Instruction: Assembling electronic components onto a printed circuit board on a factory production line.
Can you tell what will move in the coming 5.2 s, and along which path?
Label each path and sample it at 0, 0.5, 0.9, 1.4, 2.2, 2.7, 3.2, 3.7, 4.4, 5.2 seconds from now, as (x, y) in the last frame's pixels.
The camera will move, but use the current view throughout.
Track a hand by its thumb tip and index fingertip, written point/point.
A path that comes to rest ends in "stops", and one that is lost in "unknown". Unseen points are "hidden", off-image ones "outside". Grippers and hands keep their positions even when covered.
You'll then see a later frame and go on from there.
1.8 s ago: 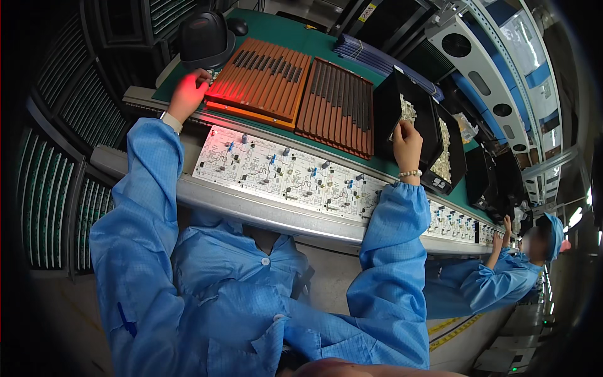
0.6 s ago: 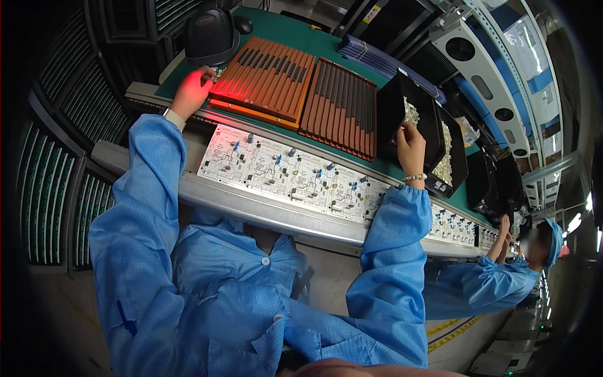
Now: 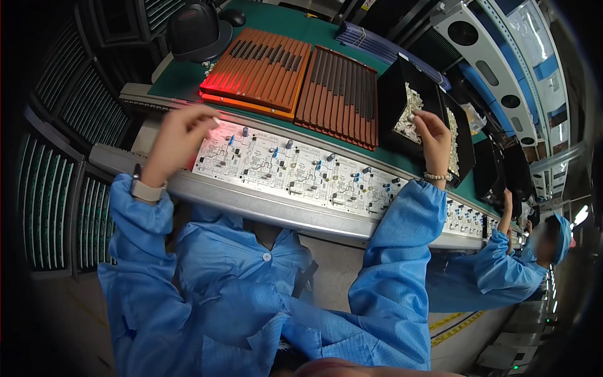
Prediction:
white plastic connector: (413, 114) (392, 108) (351, 118) (258, 169) (253, 183) (255, 182) (257, 184) hidden hidden hidden
left hand: (212, 125)/(217, 119) (243, 153)/(242, 150) (243, 154)/(245, 148) (249, 156)/(246, 153) (182, 87)/(186, 81) (198, 99)/(201, 90) (199, 94)/(201, 86) (191, 77)/(192, 73) (189, 82)/(191, 78) (181, 83)/(182, 79)
right hand: (414, 119)/(412, 112) (395, 111)/(395, 104) (353, 122)/(348, 107) (267, 178)/(257, 165) (258, 187)/(261, 182) (264, 186)/(264, 181) (265, 189)/(260, 180) (385, 116)/(404, 112) (369, 129)/(393, 133) (394, 120)/(396, 116)

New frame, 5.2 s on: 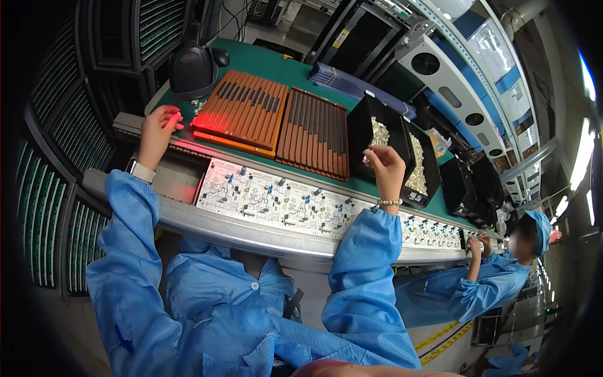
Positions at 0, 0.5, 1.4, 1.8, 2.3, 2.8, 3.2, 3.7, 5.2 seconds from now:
small white connector: (180, 119) (207, 174) hidden hidden hidden hidden hidden hidden hidden
white plastic connector: (367, 153) (310, 155) (288, 180) (210, 201) hidden hidden hidden hidden hidden
left hand: (176, 114)/(177, 111) (204, 178)/(206, 170) (154, 180)/(154, 167) (147, 183)/(147, 172) (152, 189)/(151, 173) (152, 189)/(152, 175) (94, 190)/(95, 185) unknown
right hand: (367, 151)/(368, 148) (310, 163)/(309, 150) (290, 182)/(290, 178) (220, 211)/(215, 197) (224, 213)/(221, 204) (218, 280)/(217, 275) (228, 271)/(228, 268) (217, 269)/(219, 266) (212, 271)/(213, 269)

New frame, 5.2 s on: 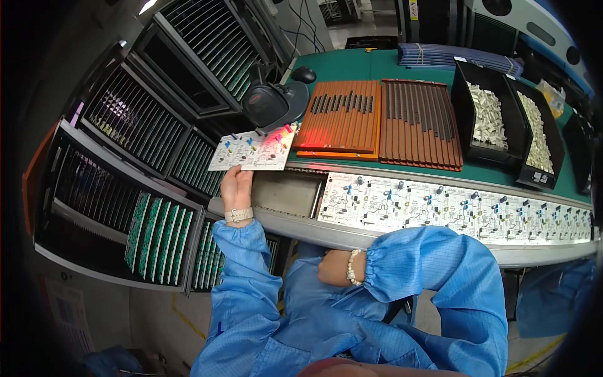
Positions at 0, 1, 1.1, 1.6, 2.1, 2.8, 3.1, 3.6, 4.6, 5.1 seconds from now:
white printed circuit board panel: (252, 150) (280, 137) (284, 135) (288, 133) (302, 133) (316, 129) (302, 139) (254, 172) (241, 152) (243, 153)
left hand: (240, 163)/(240, 152) (270, 148)/(267, 134) (274, 147)/(270, 132) (279, 145)/(274, 128) (294, 146)/(290, 127) (307, 144)/(306, 126) (292, 151)/(290, 133) (240, 188)/(234, 169) (233, 159)/(227, 146) (234, 161)/(230, 149)

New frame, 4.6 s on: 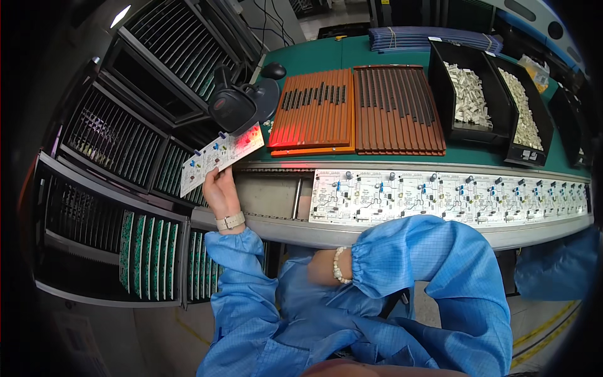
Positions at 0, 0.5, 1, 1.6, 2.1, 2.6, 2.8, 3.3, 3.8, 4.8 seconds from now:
white printed circuit board panel: (221, 158) (224, 159) (224, 171) (254, 189) (260, 189) (262, 186) (268, 192) (266, 195) (271, 191) (268, 189)
left hand: (214, 167)/(207, 154) (215, 169)/(210, 157) (214, 188)/(207, 173) (238, 204)/(236, 186) (240, 203)/(241, 186) (242, 201)/(251, 203) (221, 198)/(232, 205) (223, 191)/(222, 191) (225, 185)/(214, 181) (313, 170)/(319, 157)
right hand: (320, 275)/(322, 273) (319, 275)/(322, 272) (319, 274)/(320, 272) (318, 274)/(319, 271) (315, 274)/(317, 273) (315, 274)/(318, 272) (315, 274)/(317, 272) (312, 278)/(315, 277) (386, 273)/(386, 273) (305, 255)/(306, 252)

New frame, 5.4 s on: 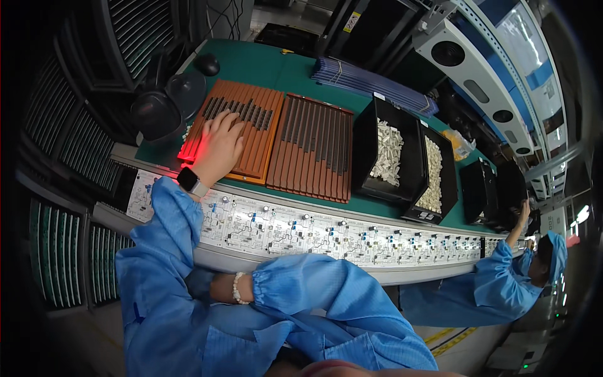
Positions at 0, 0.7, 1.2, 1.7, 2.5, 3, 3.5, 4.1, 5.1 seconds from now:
small black IC chip: hidden hidden hidden (343, 183) (342, 195) (342, 195) (341, 195) (334, 213) (203, 231)
left hand: (243, 136)/(244, 121) (237, 140)/(239, 138) (229, 161)/(231, 154) (227, 231)/(230, 225) (218, 221)/(221, 215) (220, 222)/(224, 218) (216, 234)/(224, 219) (233, 128)/(244, 113) (234, 148)/(240, 144)
right hand: (209, 293)/(210, 290) (298, 224)/(302, 200) (339, 192)/(345, 175) (343, 196)/(345, 182) (346, 198)/(346, 192) (346, 198)/(346, 193) (346, 198)/(346, 192) (339, 216)/(340, 210) (208, 235)/(207, 228)

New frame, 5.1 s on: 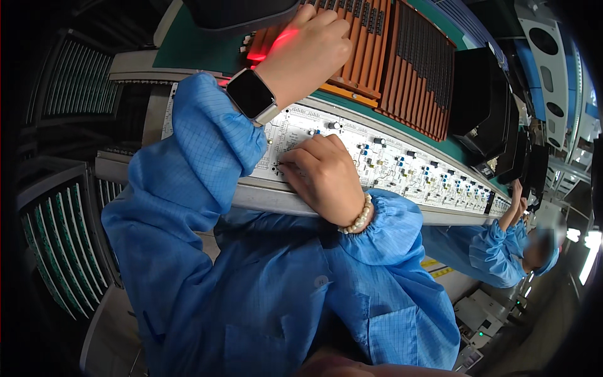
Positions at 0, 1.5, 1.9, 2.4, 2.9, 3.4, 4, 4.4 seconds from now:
small black IC chip: hidden hidden hidden hidden hidden (412, 67) (405, 98) (404, 97)
left hand: (328, 51)/(337, 46) (340, 54)/(334, 51) (339, 54)/(333, 53) (331, 51)/(333, 47) (326, 57)/(329, 52) (254, 137)/(260, 126) (258, 142)/(266, 132) (261, 141)/(269, 133)
right hand: (287, 169)/(288, 161) (290, 170)/(291, 162) (291, 168)/(295, 164) (304, 185)/(288, 158) (409, 121)/(419, 92) (405, 89)/(413, 64) (407, 106)/(410, 103) (405, 106)/(409, 102)

